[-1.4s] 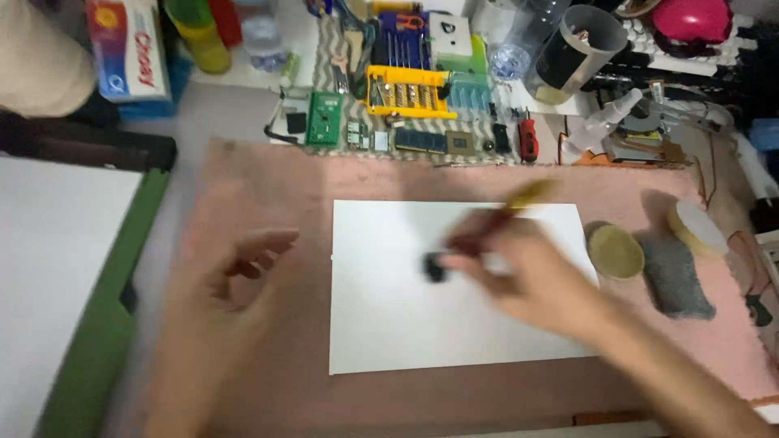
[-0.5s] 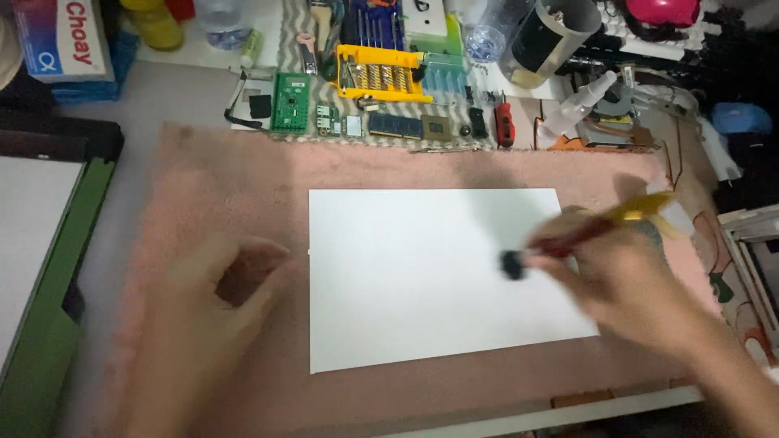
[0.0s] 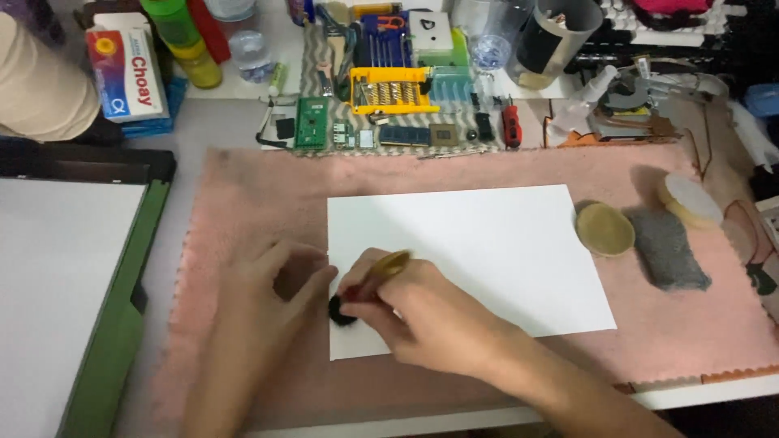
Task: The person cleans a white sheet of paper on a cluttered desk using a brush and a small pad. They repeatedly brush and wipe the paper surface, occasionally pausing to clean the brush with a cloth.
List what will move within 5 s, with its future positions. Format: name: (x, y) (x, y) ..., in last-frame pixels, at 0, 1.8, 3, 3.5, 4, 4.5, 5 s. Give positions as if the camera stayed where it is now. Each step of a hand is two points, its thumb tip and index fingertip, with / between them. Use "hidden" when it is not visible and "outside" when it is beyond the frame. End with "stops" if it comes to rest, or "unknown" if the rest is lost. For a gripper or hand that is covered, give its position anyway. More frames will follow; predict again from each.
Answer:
red and yellow brush with black bristles: (371, 283) (586, 154) (591, 141) stops
round olive-brown pad: (605, 229) (605, 229) (538, 199) (553, 240) (573, 291) (506, 215) (553, 285)
left hand: (330, 273)/(323, 266) (320, 189)/(321, 207) (519, 274)/(504, 214) (516, 274)/(504, 209) (490, 231)/(498, 211) (452, 270)/(453, 210) (458, 271)/(451, 211)
right hand: (355, 306)/(361, 317) (616, 166)/(600, 141) (529, 220)/(515, 192) (534, 265)/(527, 232) (559, 316)/(552, 274) (493, 243)/(478, 217) (544, 313)/(522, 266)

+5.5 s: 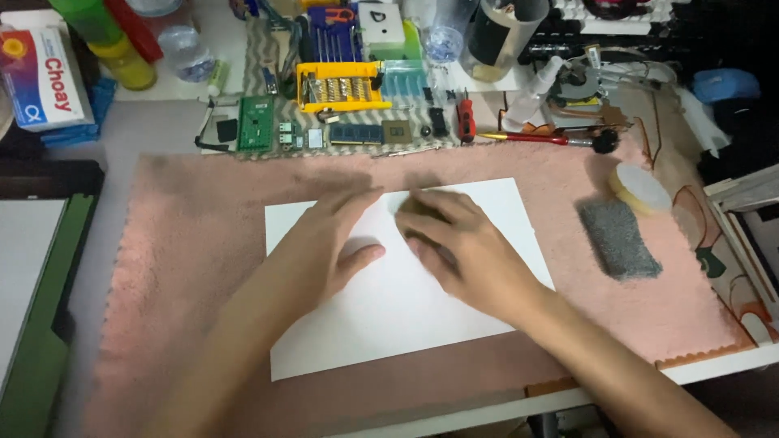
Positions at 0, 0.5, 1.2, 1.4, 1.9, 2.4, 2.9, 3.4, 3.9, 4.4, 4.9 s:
round olive-brown pad: (420, 218) (433, 251) (406, 325) (365, 230) (358, 337) (285, 242) (385, 274) (315, 332) (290, 336) (340, 330) (515, 302)
left hand: (380, 252)/(379, 190) (353, 240)/(360, 213) (303, 253)/(302, 222) (269, 239)/(280, 222) (267, 242)/(272, 228) (233, 235)/(256, 193) (236, 234)/(239, 259) (244, 296)/(243, 284) (265, 281)/(275, 262) (285, 286)/(277, 268) (281, 292)/(274, 268)
right hand: (412, 245)/(395, 220) (427, 287)/(405, 251) (408, 363)/(377, 326) (357, 261)/(338, 230) (354, 377)/(324, 350) (274, 278)/(254, 257) (389, 280)/(368, 250) (303, 391)/(274, 296) (265, 386)/(246, 360) (324, 376)/(303, 357) (514, 344)/(483, 321)

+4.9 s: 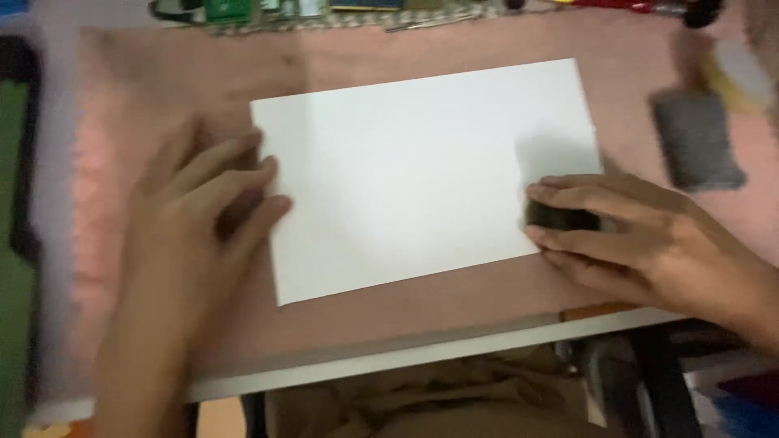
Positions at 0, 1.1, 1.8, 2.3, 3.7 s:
round olive-brown pad: (562, 215) (284, 226) (437, 201) (601, 162) (359, 143)
left hand: (283, 203)/(272, 175) (290, 300)/(255, 147) (286, 293)/(257, 147) (288, 287)/(262, 144) (303, 245)/(238, 107)
right hand: (558, 263)/(526, 236) (268, 277)/(254, 248) (413, 240)/(390, 218) (569, 203)/(554, 170) (348, 186)/(322, 155)

